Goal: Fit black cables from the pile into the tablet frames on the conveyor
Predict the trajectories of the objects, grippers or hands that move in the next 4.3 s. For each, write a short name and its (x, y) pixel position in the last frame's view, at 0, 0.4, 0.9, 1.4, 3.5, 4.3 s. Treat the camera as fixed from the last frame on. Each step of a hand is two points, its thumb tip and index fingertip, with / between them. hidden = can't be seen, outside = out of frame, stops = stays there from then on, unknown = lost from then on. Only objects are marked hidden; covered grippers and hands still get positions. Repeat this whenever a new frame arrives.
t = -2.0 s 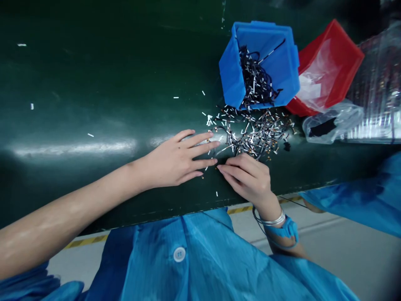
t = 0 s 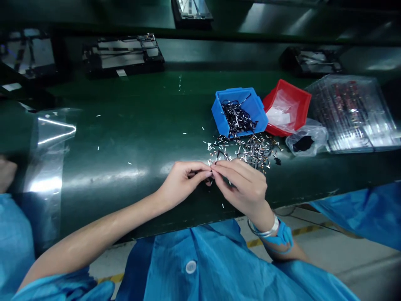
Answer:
black tablet frame: (123, 55) (123, 55) (123, 55) (123, 55) (99, 40) (174, 167)
thin black cable: (212, 170) (208, 167) (210, 164) (210, 160) (217, 155) (160, 163)
left hand: (213, 174)/(217, 177) (209, 168)/(214, 170) (209, 170)/(216, 163) (209, 166)/(216, 158) (95, 60)/(101, 60) (140, 212)/(150, 206)
right hand: (217, 170)/(211, 169) (214, 169)/(209, 169) (222, 163)/(215, 163) (241, 145)/(235, 142) (218, 151)/(216, 155) (157, 170)/(157, 160)

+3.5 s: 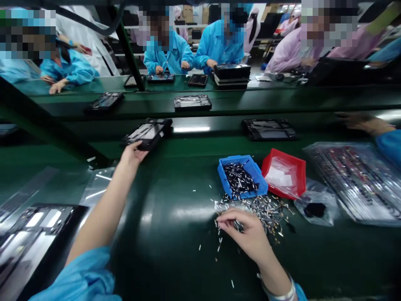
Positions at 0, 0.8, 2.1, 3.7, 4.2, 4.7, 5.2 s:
black tablet frame: (147, 134) (183, 226) (183, 226) (177, 224) (174, 178) (171, 144) hidden
thin black cable: (219, 224) (171, 224) (164, 218) (164, 211) hidden hidden hidden
left hand: (142, 144)/(145, 142) (149, 279)/(157, 273) (144, 250)/(159, 234) (149, 267)/(152, 236) unknown
right hand: (219, 220)/(217, 224) (169, 231)/(169, 220) (174, 216)/(169, 206) (208, 257)/(202, 230) (291, 237)/(286, 236) (298, 238)/(296, 236) (304, 255)/(299, 252)

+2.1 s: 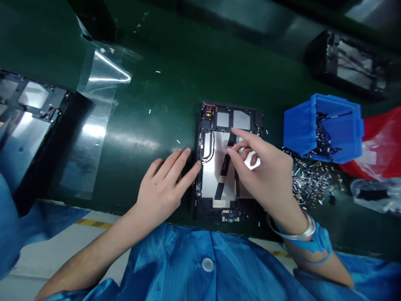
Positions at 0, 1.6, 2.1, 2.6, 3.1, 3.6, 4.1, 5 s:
black tablet frame: (229, 163) (228, 161) (242, 94) (259, 15) hidden hidden hidden hidden
thin black cable: (212, 149) (228, 139) hidden hidden hidden hidden hidden hidden
left hand: (179, 176)/(198, 164) (190, 195)/(201, 166) unknown
right hand: (230, 150)/(224, 135) (277, 209)/(276, 179) (360, 213)/(344, 208) (347, 211)/(342, 208) (344, 224)/(337, 220) (330, 202)/(323, 201) (336, 208)/(326, 205) (267, 176)/(261, 179)

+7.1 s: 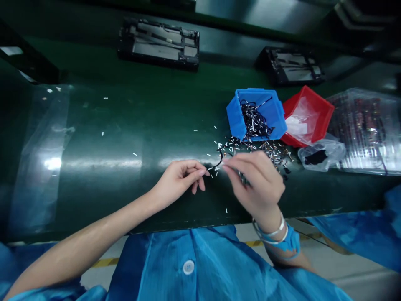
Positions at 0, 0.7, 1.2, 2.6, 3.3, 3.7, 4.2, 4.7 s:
black tablet frame: (160, 43) (160, 43) (160, 43) (149, 35) (186, 163) (178, 162) stops
thin black cable: (219, 162) (213, 171) (201, 170) (228, 144) (219, 161) (157, 152) stops
left hand: (208, 172)/(209, 180) (204, 174)/(216, 172) (201, 173)/(211, 151) (113, 9)/(117, 20) (196, 219)/(208, 213) (146, 226)/(158, 216) (150, 189)/(152, 171) (159, 191)/(159, 168)
right hand: (223, 164)/(220, 163) (225, 165)/(220, 170) (203, 172)/(200, 176) (238, 148)/(224, 140) (216, 157)/(217, 152) (154, 157)/(152, 146) (157, 153)/(152, 144) (171, 156)/(165, 152)

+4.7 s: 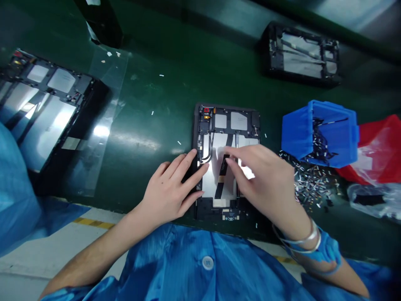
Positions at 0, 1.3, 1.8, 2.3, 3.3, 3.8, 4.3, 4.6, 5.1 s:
black tablet frame: (227, 162) (186, 61) outside stops
black tablet frame: (302, 55) (302, 55) (302, 55) (254, 41) (237, 174) stops
thin black cable: (211, 149) (183, 27) hidden hidden hidden hidden hidden hidden hidden
thin black cable: hidden hidden hidden hidden (367, 149) (355, 187) (323, 194) (313, 195) (309, 194)
left hand: (201, 189)/(205, 165) (164, 84)/(156, 41) outside (272, 4)/(259, 5) (225, 248)/(210, 259) (400, 197)/(387, 199) (315, 204)/(328, 213) (305, 199)/(314, 207) (298, 195)/(308, 201)
right hand: (229, 158)/(219, 151) (325, 190)/(312, 178) (379, 176)/(366, 167) (337, 141)/(320, 144) (368, 157)/(360, 158) (332, 199)/(327, 202) (332, 187)/(329, 185) (323, 195)/(320, 191) (327, 195)/(312, 188)

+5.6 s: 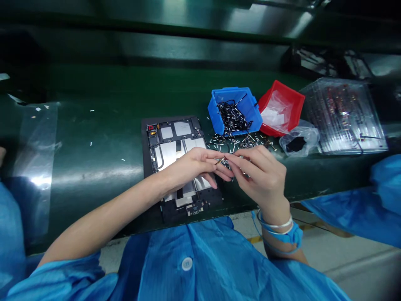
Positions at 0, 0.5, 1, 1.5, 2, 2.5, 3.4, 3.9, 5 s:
black tablet frame: (180, 169) (180, 169) (180, 169) (180, 169) (180, 169) (180, 169) (174, 169) (141, 90) (161, 58)
thin black cable: (222, 161) (215, 166) (159, 161) (160, 163) (158, 160) (158, 160) (156, 157) (120, 76) hidden
left hand: (224, 169)/(237, 163) (205, 169)/(208, 139) (140, 190)/(145, 171) (141, 193)/(155, 174) (138, 189)/(154, 175) (156, 191)/(160, 172) (158, 207)/(147, 181) (112, 125)/(106, 92) (217, 176)/(225, 158)
right hand: (231, 160)/(222, 161) (223, 159)/(215, 164) (155, 159)/(155, 153) (160, 157)/(157, 154) (175, 157)/(168, 155) (172, 169)/(164, 168) (200, 178)/(199, 158) (229, 158)/(223, 161) (282, 170)/(276, 169)

